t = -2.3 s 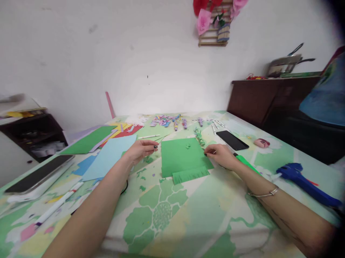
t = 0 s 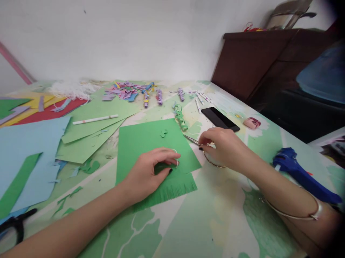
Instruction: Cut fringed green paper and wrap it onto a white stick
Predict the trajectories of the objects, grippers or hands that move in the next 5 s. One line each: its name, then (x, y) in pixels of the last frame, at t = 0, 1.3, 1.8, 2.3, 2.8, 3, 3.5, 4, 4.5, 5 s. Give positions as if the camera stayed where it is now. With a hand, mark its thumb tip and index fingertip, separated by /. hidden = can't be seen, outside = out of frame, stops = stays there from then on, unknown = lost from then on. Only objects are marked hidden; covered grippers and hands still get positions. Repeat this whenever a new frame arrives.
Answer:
blue hot glue gun: (299, 171) (299, 171) (299, 171) (299, 171) (299, 171) (299, 171) (300, 170) (333, 229) (237, 227) (234, 227)
short white string: (177, 159) (149, 173) (152, 175) (155, 187) (157, 187) (157, 190) (157, 188) (159, 185) stops
left hand: (168, 168)/(181, 160) (144, 187)/(152, 173) (151, 188)/(157, 175) (159, 201)/(162, 187) (161, 203)/(165, 188) (162, 206)/(167, 191) (162, 204)/(167, 206) (166, 211)/(173, 212) (166, 215)/(173, 214) (166, 217)/(175, 216)
right hand: (204, 148)/(202, 150) (183, 168)/(177, 170) (182, 171)/(184, 172) (185, 204)/(185, 210) (265, 176)/(260, 168) (307, 170)/(314, 160) (294, 177)/(313, 187) (284, 225)/(285, 241) (226, 248)/(213, 228) (223, 249)/(216, 241)

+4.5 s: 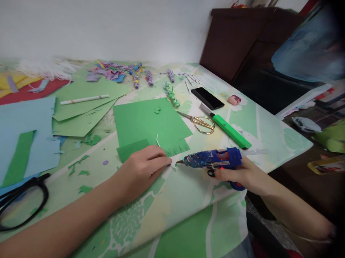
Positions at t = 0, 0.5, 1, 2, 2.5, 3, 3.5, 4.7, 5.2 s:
blue hot glue gun: (218, 160) (214, 160) (213, 161) (217, 163) (217, 163) (221, 161) (221, 160) hidden (248, 178)
left hand: (168, 163)/(173, 164) (168, 164)/(174, 164) (168, 164)/(173, 165) (169, 168)/(174, 168) (169, 172)/(178, 173) (171, 173)/(178, 174) (170, 171)/(178, 174) (168, 171)/(179, 174) (169, 168)/(175, 169)
right hand: (211, 173)/(202, 166) (209, 175)/(205, 174) (208, 175)/(204, 176) (212, 177)/(205, 169) (212, 178)/(208, 175) (215, 177)/(207, 173) (214, 174)/(206, 168) unknown

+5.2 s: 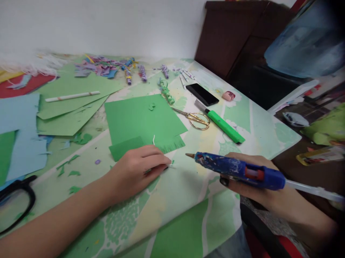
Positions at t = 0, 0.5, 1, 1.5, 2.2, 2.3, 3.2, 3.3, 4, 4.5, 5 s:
blue hot glue gun: (240, 171) (226, 169) (219, 173) (215, 172) stops
short white string: (154, 142) (154, 141) (154, 141) (154, 139) (153, 139) (153, 139) (158, 150) (155, 146) (155, 144) stops
left hand: (164, 165)/(171, 165) (166, 161)/(171, 161) (168, 161)/(172, 161) (168, 159)/(171, 161) (168, 158)/(170, 160) (168, 158)/(170, 160) (163, 163)/(171, 166) (163, 166)/(172, 169) (163, 171)/(176, 168) stops
right hand: (225, 181)/(229, 181) (213, 178)/(214, 176) (210, 184)/(215, 183) (209, 184)/(215, 183) (208, 183)/(212, 182) stops

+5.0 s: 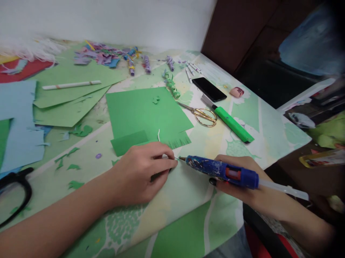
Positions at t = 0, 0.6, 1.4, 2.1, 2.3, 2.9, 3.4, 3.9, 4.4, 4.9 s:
blue hot glue gun: (224, 172) (225, 173) (224, 172) (231, 169) (243, 167) (233, 137) (233, 135) (246, 131) (252, 131) (257, 129)
fringed green paper strip: (172, 140) (172, 140) (172, 140) (172, 140) (172, 140) (172, 140) (172, 140) (167, 145) (183, 129) (264, 35)
short white string: (159, 139) (159, 139) (159, 139) (159, 139) (159, 139) (159, 139) (161, 153) (169, 144) stops
left hand: (168, 169)/(181, 167) (168, 168)/(182, 167) (169, 168)/(182, 167) (169, 168)/(181, 168) (168, 168)/(181, 167) (170, 169)/(182, 167) (162, 138)/(168, 136) (173, 139)/(179, 137) (188, 122)/(193, 119) (235, 32)/(235, 23)
right hand: (217, 183)/(220, 182) (216, 184)/(221, 184) (216, 183)/(220, 183) (220, 181)/(216, 173) (225, 177)/(220, 171) (217, 146)/(226, 155) (217, 142)/(222, 150) (231, 138)/(230, 140) (235, 137)/(234, 140) (240, 134)/(241, 138)

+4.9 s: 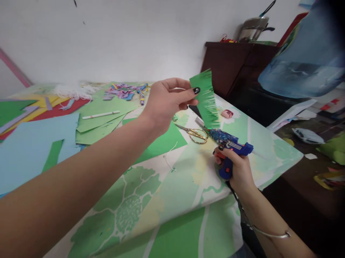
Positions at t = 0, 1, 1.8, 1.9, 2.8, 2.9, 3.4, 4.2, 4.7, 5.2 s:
blue hot glue gun: (231, 145) (232, 149) (223, 200) (221, 201) (218, 202) stops
fringed green paper strip: (205, 98) (193, 173) stops
left hand: (195, 93)/(193, 91) (187, 159)/(187, 162) (172, 221)/(184, 206) (172, 220)/(185, 206) stops
right hand: (219, 149)/(220, 153) (221, 153)/(219, 157) (221, 215)/(220, 198) (219, 216)/(219, 199) (217, 217)/(211, 202) (217, 216)/(212, 199) (218, 218)/(212, 200) (216, 216)/(211, 203) (217, 217)/(212, 207) (217, 219)/(212, 204)

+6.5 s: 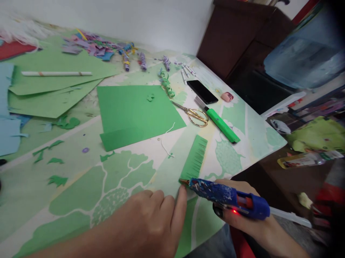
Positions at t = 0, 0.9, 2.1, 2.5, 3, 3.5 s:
blue hot glue gun: (233, 199) (268, 169) (264, 132) stops
fringed green paper strip: (194, 160) (194, 160) (195, 163) (197, 162) (200, 155) (226, 152)
short white string: (161, 141) (161, 141) (161, 141) (169, 135) (169, 136) (170, 132)
left hand: (165, 210)/(186, 192) (164, 210)/(186, 191) (167, 168)/(174, 165) (168, 147)/(171, 150) (165, 152)/(169, 156) (166, 153)/(169, 154)
right hand: (220, 210)/(224, 214) (245, 165)/(251, 162) (193, 200)/(189, 160) (199, 188)/(189, 169) (204, 171)/(194, 168) (232, 136)/(225, 132)

